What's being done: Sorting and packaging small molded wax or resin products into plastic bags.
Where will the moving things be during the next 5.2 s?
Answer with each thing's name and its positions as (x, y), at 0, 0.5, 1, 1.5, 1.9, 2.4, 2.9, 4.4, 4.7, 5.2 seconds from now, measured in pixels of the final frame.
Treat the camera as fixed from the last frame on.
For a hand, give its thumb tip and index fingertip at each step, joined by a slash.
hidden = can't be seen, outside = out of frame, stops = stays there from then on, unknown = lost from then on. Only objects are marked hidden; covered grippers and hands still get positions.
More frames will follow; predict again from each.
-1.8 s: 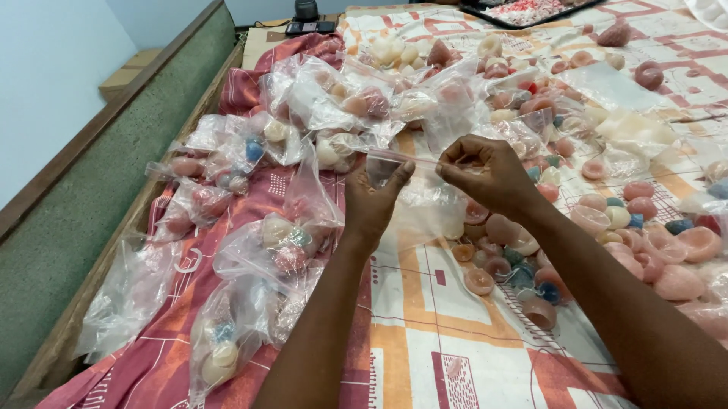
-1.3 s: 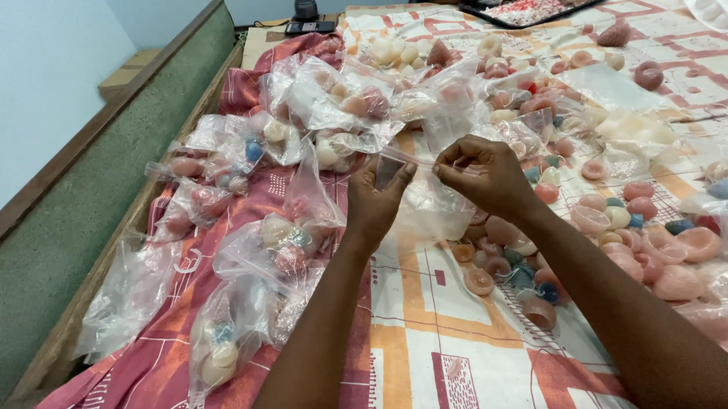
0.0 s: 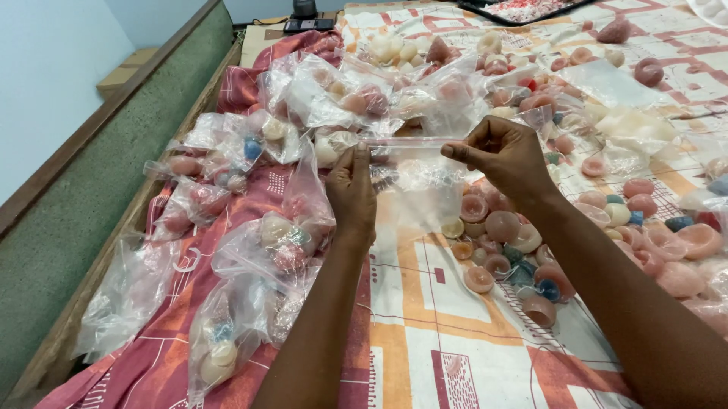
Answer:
clear zip bag for pink and teal pieces: (412, 187) (390, 171) (411, 165) (424, 170) (411, 171) (415, 185) (411, 188) (417, 178) (406, 169) (408, 180)
pink molded cup piece: (473, 207) (473, 207) (473, 207) (473, 207) (471, 205) (426, 185) (410, 205) (416, 202) (404, 192) (404, 207)
left hand: (361, 145)/(380, 152) (326, 154)/(336, 149) (357, 167)/(324, 137) (436, 194)/(425, 164) (402, 167)/(393, 160) (409, 178)/(415, 165) (394, 174)/(404, 164) (407, 173)/(414, 139) (383, 163)/(395, 131) (389, 167)/(400, 136)
right hand: (448, 149)/(466, 155) (453, 221)/(431, 195) (449, 166)/(449, 170) (447, 177)/(446, 166) (467, 226)/(461, 196) (434, 196)/(443, 168) (438, 214)/(428, 203) (438, 166)/(449, 147) (470, 164)/(468, 155) (451, 203)/(436, 189)

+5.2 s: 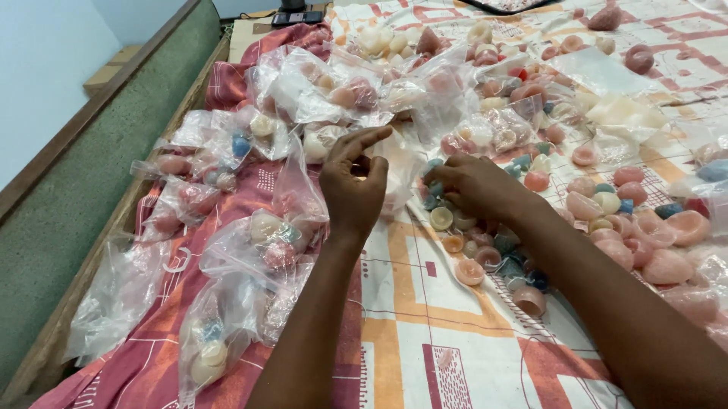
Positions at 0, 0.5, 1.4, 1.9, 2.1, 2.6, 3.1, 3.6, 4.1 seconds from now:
clear zip bag for pink and teal pieces: (397, 173) (399, 178) (398, 189) (400, 185) (400, 180) (401, 182) (403, 181) (408, 189) (410, 189)
small teal molded piece: hidden (430, 151) (399, 168) (401, 201) (403, 202) (402, 203) (403, 203) (410, 207) (411, 203)
bunch of small pink molded pieces: hidden hidden hidden hidden hidden hidden (456, 173) (431, 165) (416, 187)
left hand: (377, 160)/(387, 128) (390, 162)/(393, 134) (386, 160)/(399, 138) (382, 161)/(393, 134) (382, 163)/(392, 134) (382, 167)/(394, 139) (384, 167)/(396, 138) (400, 173)/(416, 142) (398, 171)/(411, 141)
right hand: (442, 195)/(427, 181) (441, 155)/(440, 146) (408, 179)/(415, 162) (412, 157)/(424, 140) (465, 109)/(476, 96) (480, 177)/(476, 171) (459, 190)/(450, 168) (451, 169)/(424, 143) (448, 164)/(424, 140)

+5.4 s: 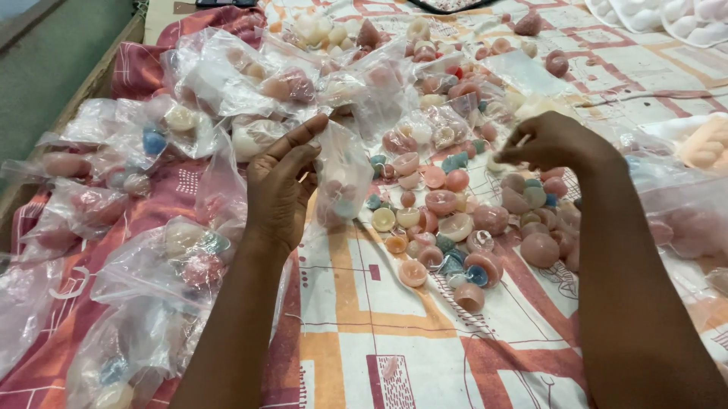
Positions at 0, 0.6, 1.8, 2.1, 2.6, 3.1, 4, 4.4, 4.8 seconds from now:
clear zip bag for pink and teal pieces: (342, 176) (343, 178) (349, 189) (337, 205) (388, 203) (384, 194) (383, 194) (381, 199) (373, 199)
small teal molded piece: (344, 207) (345, 208) hidden hidden (389, 211) (381, 198) hidden hidden (376, 208)
left hand: (315, 149)/(319, 123) (316, 151)/(322, 126) (329, 159)/(340, 127) (324, 163)/(334, 128) (330, 166)/(334, 155) (339, 149)/(334, 145) (363, 181)/(344, 156) (383, 224)/(363, 181) (340, 155)/(343, 132)
right hand: (496, 159)/(510, 155) (488, 196)/(498, 181) (365, 193)/(347, 165) (357, 220)/(344, 184) (415, 187)/(410, 176) (411, 182)/(440, 163) (419, 150)/(416, 136) (407, 172)/(402, 142) (404, 166)/(419, 161)

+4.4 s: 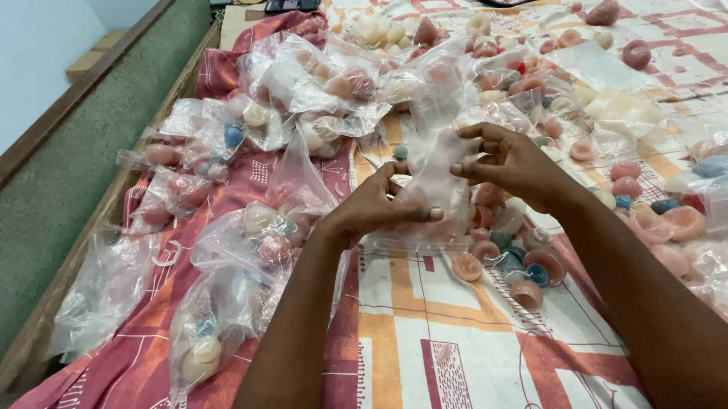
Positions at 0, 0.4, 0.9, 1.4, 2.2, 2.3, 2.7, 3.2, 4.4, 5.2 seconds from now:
clear zip bag for pink and teal pieces: (432, 193) (424, 193) (423, 197) (428, 192) (415, 197) (412, 195) (425, 196) (412, 184) (409, 186) (421, 192)
left hand: (435, 217)/(414, 176) (394, 149)/(397, 128) (403, 173)/(408, 164) (387, 156)/(387, 157) (373, 158)/(370, 154) (372, 153)/(370, 148) (393, 159)/(384, 147) (384, 163)/(378, 158) (401, 171)/(381, 142) (388, 162)/(383, 157)
right hand: (460, 167)/(455, 138) (456, 161)/(472, 156) (453, 156)/(457, 149) (450, 152)/(457, 148) (449, 153)/(461, 149) (440, 161)/(453, 152) (441, 171)/(463, 147) (443, 158)/(453, 148) (445, 155)/(454, 144) (438, 153)/(431, 146)

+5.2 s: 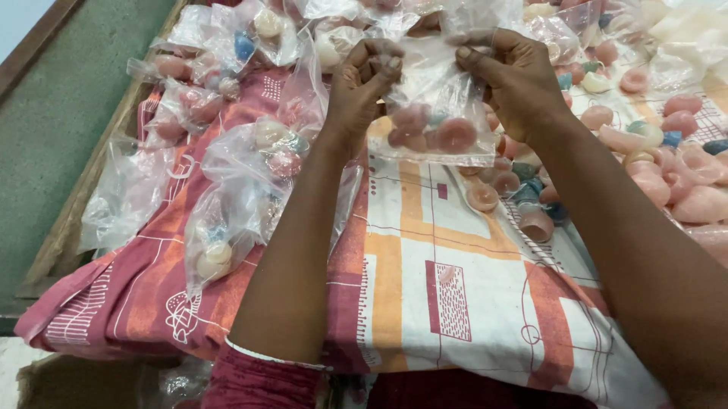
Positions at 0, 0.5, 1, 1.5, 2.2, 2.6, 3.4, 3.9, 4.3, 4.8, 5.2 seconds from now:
clear zip bag for pink and teal pieces: (438, 102) (429, 111) (422, 116) (373, 167) (309, 216) outside hidden hidden hidden hidden hidden
clear bag of cream, red and teal pieces: (262, 151) (262, 151) (262, 151) (262, 151) (262, 151) (262, 151) (262, 151) (262, 151) (259, 148) (265, 140) (205, 182)
left hand: (401, 61)/(397, 57) (393, 73)/(393, 66) (403, 94)/(409, 69) (339, 113)/(344, 112) (275, 193)/(270, 180) outside outside (150, 263)/(119, 226) (237, 180)/(204, 121) (214, 94)/(199, 93) (48, 177)/(43, 153)
right hand: (463, 52)/(456, 43) (470, 62)/(457, 60) (455, 74)/(448, 52) (367, 153)/(366, 144) (341, 174)/(339, 159) outside outside (190, 242)/(178, 246) (265, 171)/(250, 96) (264, 143)/(287, 131) (175, 104)/(175, 105)

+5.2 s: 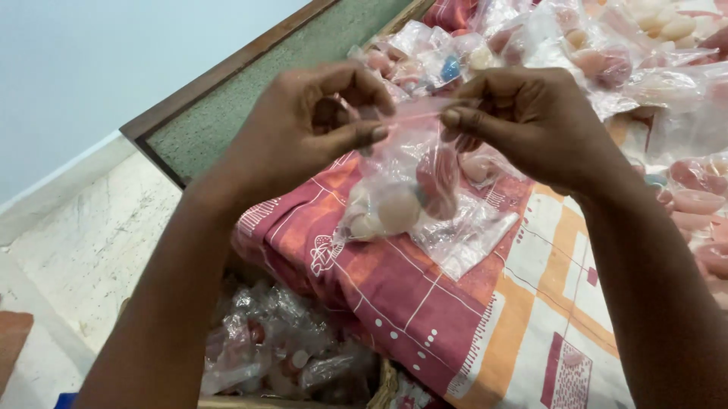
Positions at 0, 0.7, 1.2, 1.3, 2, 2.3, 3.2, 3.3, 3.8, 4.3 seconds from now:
clear bag of cream, red and teal pieces: (412, 170) (218, 325) hidden hidden hidden hidden hidden hidden hidden hidden
clear bag of cream, blue and mauve pieces: (362, 216) (362, 216) (362, 216) (362, 216) (425, 200) (448, 204) (438, 211) (435, 214) (431, 226) (333, 264)
left hand: (378, 127)/(380, 112) (168, 311)/(179, 306) (280, 255)/(268, 233) (330, 256)/(311, 220) (397, 158)/(404, 135) (419, 181)/(414, 145) (389, 181)/(402, 178) (386, 176)/(397, 184) (405, 198)/(400, 179) (288, 244)/(283, 235)
right hand: (457, 116)/(450, 115) (243, 302)/(241, 295) (297, 230)/(286, 219) (352, 191)/(342, 180) (456, 159)/(462, 150) (476, 162)/(460, 142) (484, 162)/(469, 157) (482, 165)/(467, 162) (456, 184)/(449, 169) (367, 241)/(357, 219)

